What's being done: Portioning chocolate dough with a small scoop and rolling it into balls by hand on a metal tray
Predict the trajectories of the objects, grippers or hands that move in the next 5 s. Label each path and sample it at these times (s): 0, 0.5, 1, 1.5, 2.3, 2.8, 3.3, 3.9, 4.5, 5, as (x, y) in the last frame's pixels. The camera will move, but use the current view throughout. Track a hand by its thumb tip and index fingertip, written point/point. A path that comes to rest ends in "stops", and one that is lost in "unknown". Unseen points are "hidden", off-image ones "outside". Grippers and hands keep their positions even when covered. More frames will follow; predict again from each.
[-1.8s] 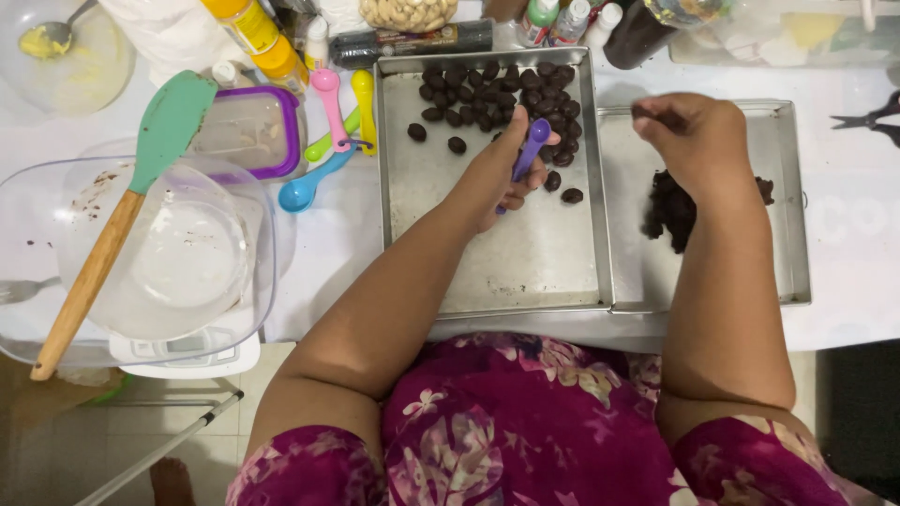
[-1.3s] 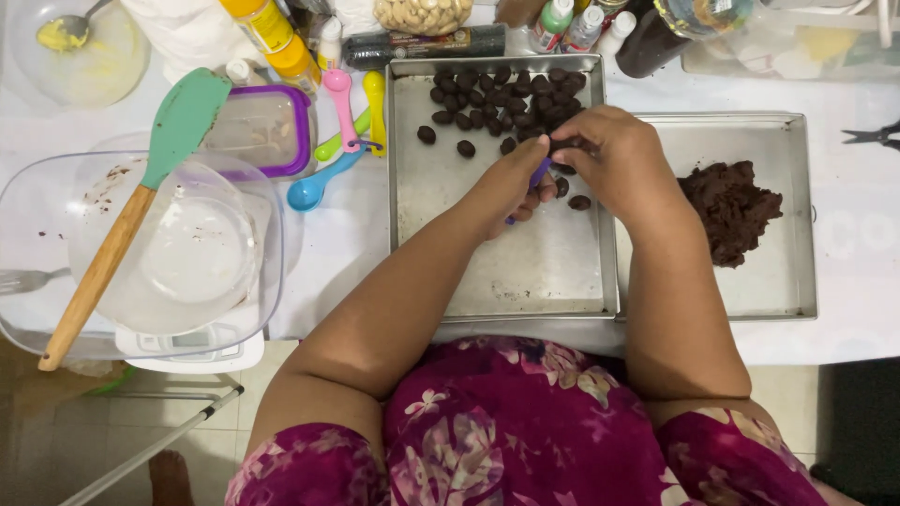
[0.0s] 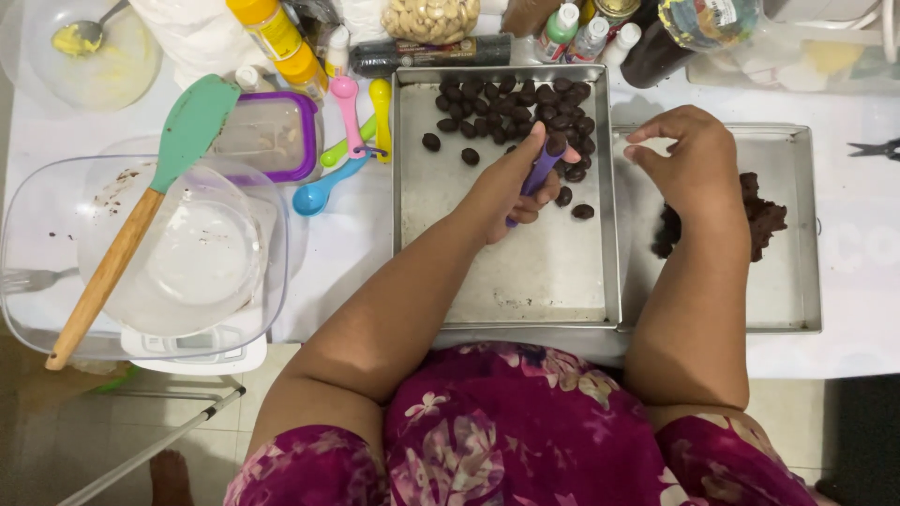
purple measuring spoon: (541, 169) (535, 174) (540, 178) (539, 177) (542, 171) (544, 180) (549, 181) (505, 136) stops
small piece of chocolate dough: (555, 143) hidden hidden hidden (557, 143) (561, 149) (547, 156) (530, 165) stops
left hand: (541, 123)/(576, 162) (541, 134)/(561, 150) (546, 134)/(568, 146) (542, 133)/(564, 151) (543, 126)/(570, 156) (545, 124)/(575, 170) (556, 133)/(575, 176) (493, 111)/(526, 117) (477, 108)/(509, 111) (486, 105)/(516, 111)
right hand: (630, 149)/(631, 139) (553, 152)/(547, 144) (550, 143)/(553, 135) (546, 147)/(547, 138) (577, 124)/(567, 117) (545, 161)/(555, 134) (557, 157)/(557, 150) (622, 114)/(611, 98) (703, 127)/(687, 114) (671, 174)/(648, 155)

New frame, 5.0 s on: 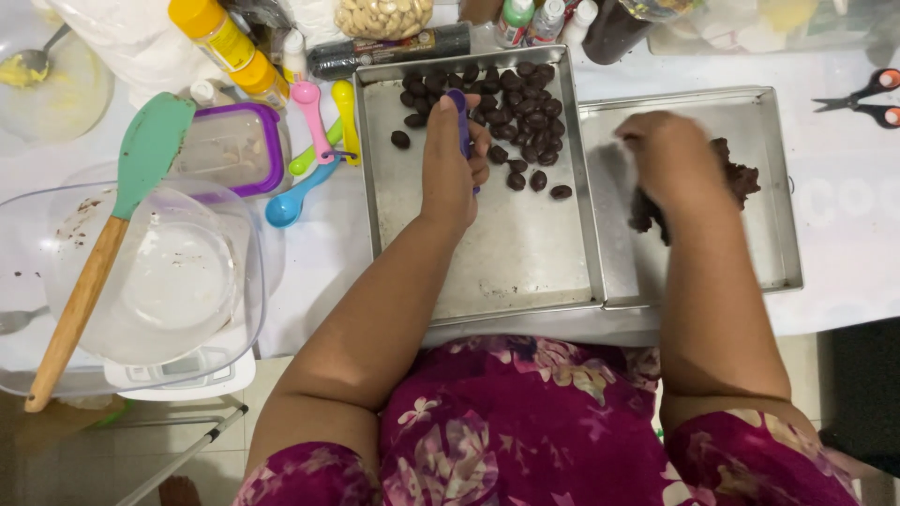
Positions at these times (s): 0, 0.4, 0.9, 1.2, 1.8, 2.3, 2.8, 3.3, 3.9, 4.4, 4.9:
purple measuring spoon: (463, 126) (465, 126) (466, 128) (475, 133) (510, 162) (505, 167) (501, 162) (512, 168) (512, 168) (514, 163) (512, 160)
small piece of chocolate dough: hidden hidden (694, 155) (711, 148) (532, 142) (529, 140) (526, 138) (524, 136) stops
left hand: (446, 101)/(478, 103) (449, 100)/(482, 102) (453, 102)/(483, 104) (465, 104)/(493, 112) (512, 130)/(529, 153) (509, 127)/(526, 146) (502, 123)/(521, 140) (518, 125)/(541, 157) (498, 111)/(547, 137) (509, 126)/(537, 147) (509, 116)/(539, 150)
right hand: (641, 150)/(617, 134) (689, 182)/(689, 158) (694, 162)/(682, 155) (721, 152)/(709, 154) (539, 156)/(526, 127) (516, 139)/(515, 136) (527, 141)/(507, 133) (529, 145)/(533, 128) (518, 137)/(521, 129) (521, 134)/(528, 123) (538, 127)/(537, 110)

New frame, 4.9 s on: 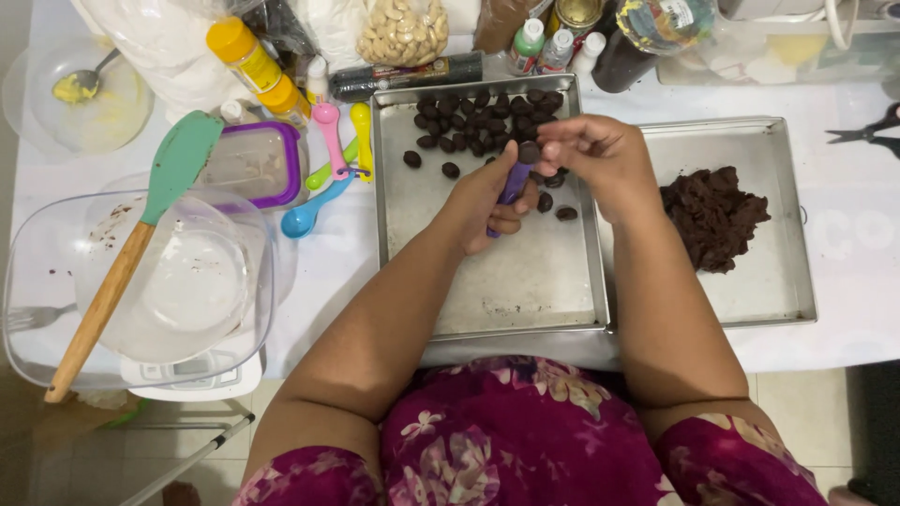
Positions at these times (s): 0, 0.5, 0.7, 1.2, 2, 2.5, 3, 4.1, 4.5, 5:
purple measuring spoon: (516, 179) (514, 181) (516, 188) (516, 183) (516, 183) (515, 182) (505, 172) stops
small piece of chocolate dough: (529, 150) (527, 152) (532, 157) (527, 156) (525, 160) (526, 156) hidden (560, 195) stops
large chunk of chocolate dough: hidden hidden hidden hidden hidden hidden hidden hidden (691, 176) (606, 174)
left hand: (514, 137)/(543, 170) (510, 140)/(544, 166) (520, 145)/(546, 178) (510, 141)/(542, 178) (503, 135)/(545, 179) (505, 136)/(542, 182) (494, 130)/(535, 165) stops
right hand: (541, 148)/(541, 132) (553, 139)/(543, 130) (534, 174)/(539, 143) (537, 150)/(536, 134) (527, 154)/(523, 149) (532, 152)/(526, 143) (576, 163)/(569, 151) (654, 219)/(674, 181) (678, 180)/(691, 169) (616, 187)/(620, 152)

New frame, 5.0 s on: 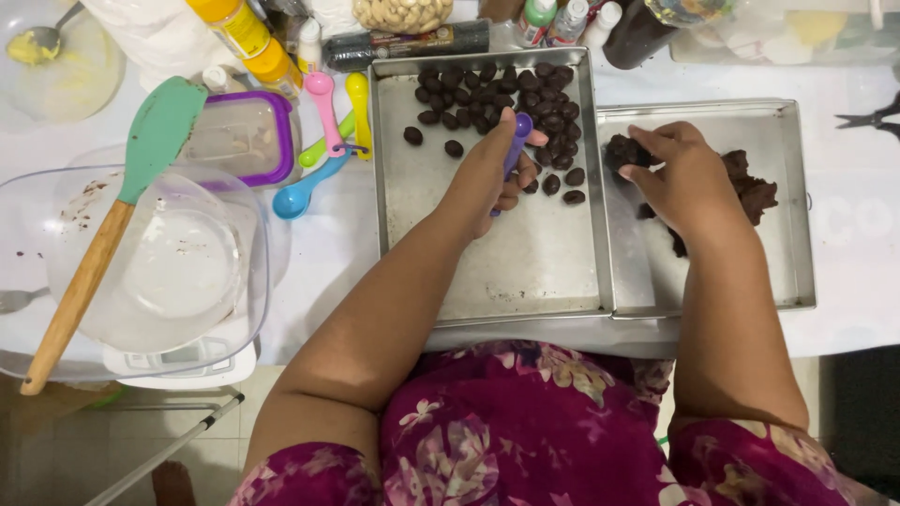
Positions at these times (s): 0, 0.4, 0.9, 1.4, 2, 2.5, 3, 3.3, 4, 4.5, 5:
purple measuring spoon: (515, 148) (515, 146) (516, 149) (517, 152) (526, 159) (522, 165) (524, 170) (525, 173) (527, 165) (524, 171) (526, 172)
small piece of chocolate dough: hidden hidden (642, 163) (657, 157) (573, 142) (536, 137) (538, 138) (540, 138) (543, 138) hidden hidden
left hand: (510, 107)/(545, 142) (507, 107)/(545, 141) (510, 111)/(546, 144) (512, 111)/(545, 147) (525, 120)/(557, 157) (524, 127)/(545, 141) (531, 129)/(550, 142) (535, 131)/(553, 145) (529, 125)/(555, 158) stops
right hand: (628, 168)/(633, 132) (640, 154)/(635, 140) (625, 171)/(636, 150) (657, 159)/(642, 147) (588, 140)/(576, 121) (543, 146)/(533, 132) (545, 136)/(537, 135) (546, 137)/(544, 134) (590, 125)/(594, 112) (539, 144)/(538, 134) (539, 141)/(542, 135)

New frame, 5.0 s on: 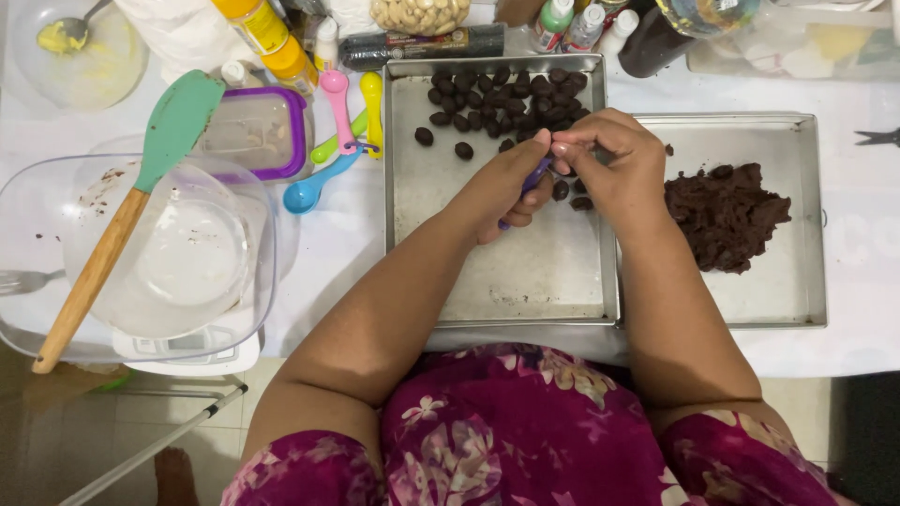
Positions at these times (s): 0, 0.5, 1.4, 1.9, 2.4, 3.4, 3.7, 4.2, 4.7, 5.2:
purple measuring spoon: (536, 174) (534, 175) (535, 175) (539, 178) (541, 173) (518, 145) (517, 145) (530, 157) (530, 174) (530, 173)
small piece of chocolate dough: hidden hidden hidden hidden hidden hidden (650, 162) (681, 148) (552, 156) (549, 149)
left hand: (545, 129)/(561, 157) (542, 130)/(560, 158) (543, 133)/(563, 144) (543, 123)/(570, 176) (539, 121)/(564, 177) (512, 110)/(548, 142) (512, 110)/(547, 142) (531, 122)/(559, 160) (535, 136)/(555, 156) (542, 131)/(558, 148)
right hand: (550, 143)/(553, 137) (547, 148)/(550, 137) (548, 144)/(553, 135) (553, 154)/(556, 143) (566, 141)/(554, 129) (632, 189)/(648, 141) (654, 174)/(649, 162) (678, 153)/(681, 138) (554, 169)/(546, 139) (545, 145)/(543, 138)

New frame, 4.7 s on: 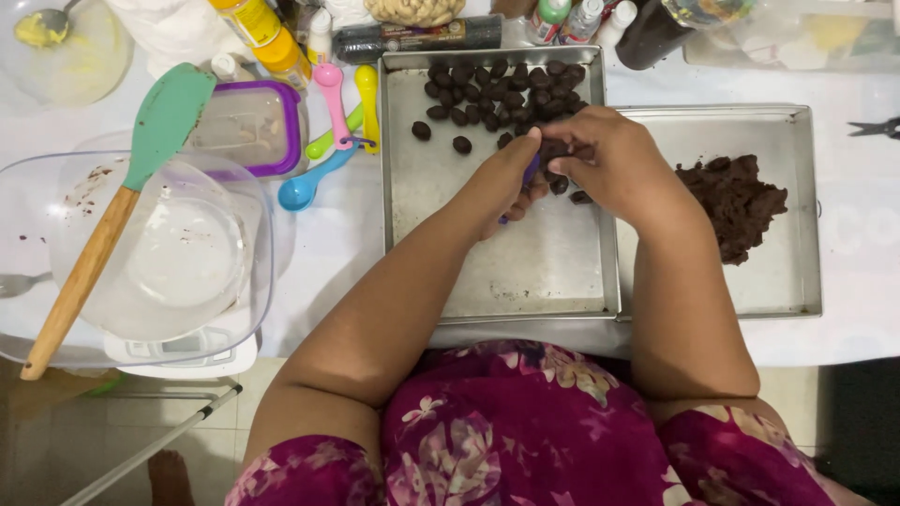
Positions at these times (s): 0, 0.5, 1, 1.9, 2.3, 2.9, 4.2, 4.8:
left hand: (537, 130)/(556, 151) (544, 125)/(559, 143) (539, 122)/(568, 156) (542, 128)/(564, 150) (542, 124)/(570, 149) (551, 122)/(563, 170) (526, 112)/(564, 165) (531, 122)/(563, 168)
right hand: (557, 164)/(548, 133) (547, 140)/(545, 132) (628, 103)/(612, 105) (562, 134)/(553, 131) (556, 136)/(557, 136) (550, 153)/(560, 130) (549, 147)/(545, 138) (543, 151)/(549, 139)

